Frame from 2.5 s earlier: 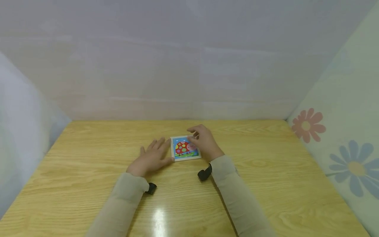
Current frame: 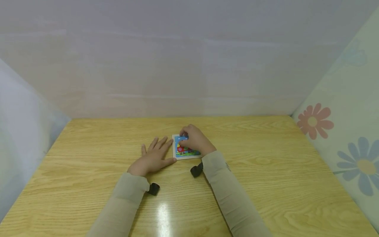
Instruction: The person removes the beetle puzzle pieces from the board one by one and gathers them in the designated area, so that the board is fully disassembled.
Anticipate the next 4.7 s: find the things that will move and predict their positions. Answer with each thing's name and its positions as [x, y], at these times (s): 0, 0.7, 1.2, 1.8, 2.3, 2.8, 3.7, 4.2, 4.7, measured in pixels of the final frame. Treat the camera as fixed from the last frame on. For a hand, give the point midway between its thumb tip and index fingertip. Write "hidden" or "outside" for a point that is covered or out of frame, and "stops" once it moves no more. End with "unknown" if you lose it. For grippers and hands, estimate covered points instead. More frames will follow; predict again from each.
blue corner puzzle piece with red and yellow patch: [178, 139] [178, 139] [178, 139] [179, 138] [179, 138] [179, 138] [184, 134] [199, 127] [214, 128]
right hand: [174, 140] [175, 139] [175, 139] [175, 139] [176, 135] [176, 135] [181, 130] [197, 124] [212, 124]

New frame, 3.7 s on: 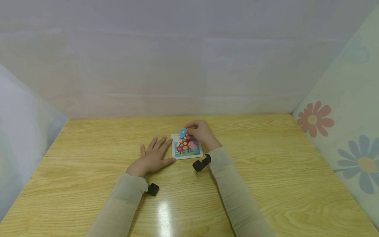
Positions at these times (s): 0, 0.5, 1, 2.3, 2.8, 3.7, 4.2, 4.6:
blue corner puzzle piece with red and yellow patch: [183, 134] [198, 127] [213, 127] [216, 127] stops
right hand: [180, 129] [196, 123] [211, 123] [211, 123] [192, 128] [183, 138] stops

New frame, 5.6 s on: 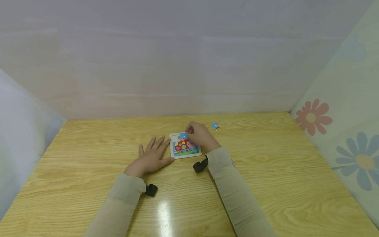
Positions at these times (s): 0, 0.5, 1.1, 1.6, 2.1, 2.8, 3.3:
wide blue edge puzzle piece: [184, 136] [183, 136] [183, 136] [183, 135] [181, 136] [190, 128] [209, 124]
right hand: [182, 134] [181, 132] [181, 132] [181, 132] [179, 131] [189, 124] [208, 120]

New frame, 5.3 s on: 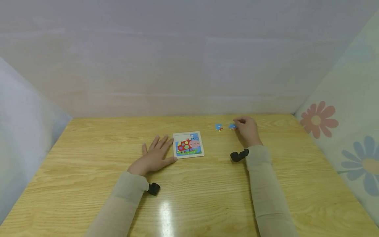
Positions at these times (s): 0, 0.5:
right hand: [230, 121] [211, 124]

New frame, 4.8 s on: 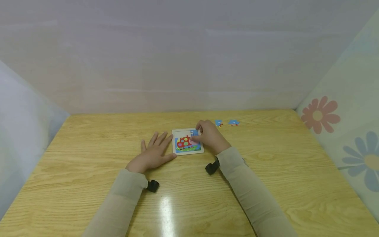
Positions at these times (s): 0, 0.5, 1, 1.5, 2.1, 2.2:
blue corner puzzle piece with white dots: [194, 133] [195, 132] [194, 131] [194, 131] [206, 123] [207, 122]
right hand: [188, 134] [188, 134] [189, 131] [191, 127] [203, 119] [205, 118]

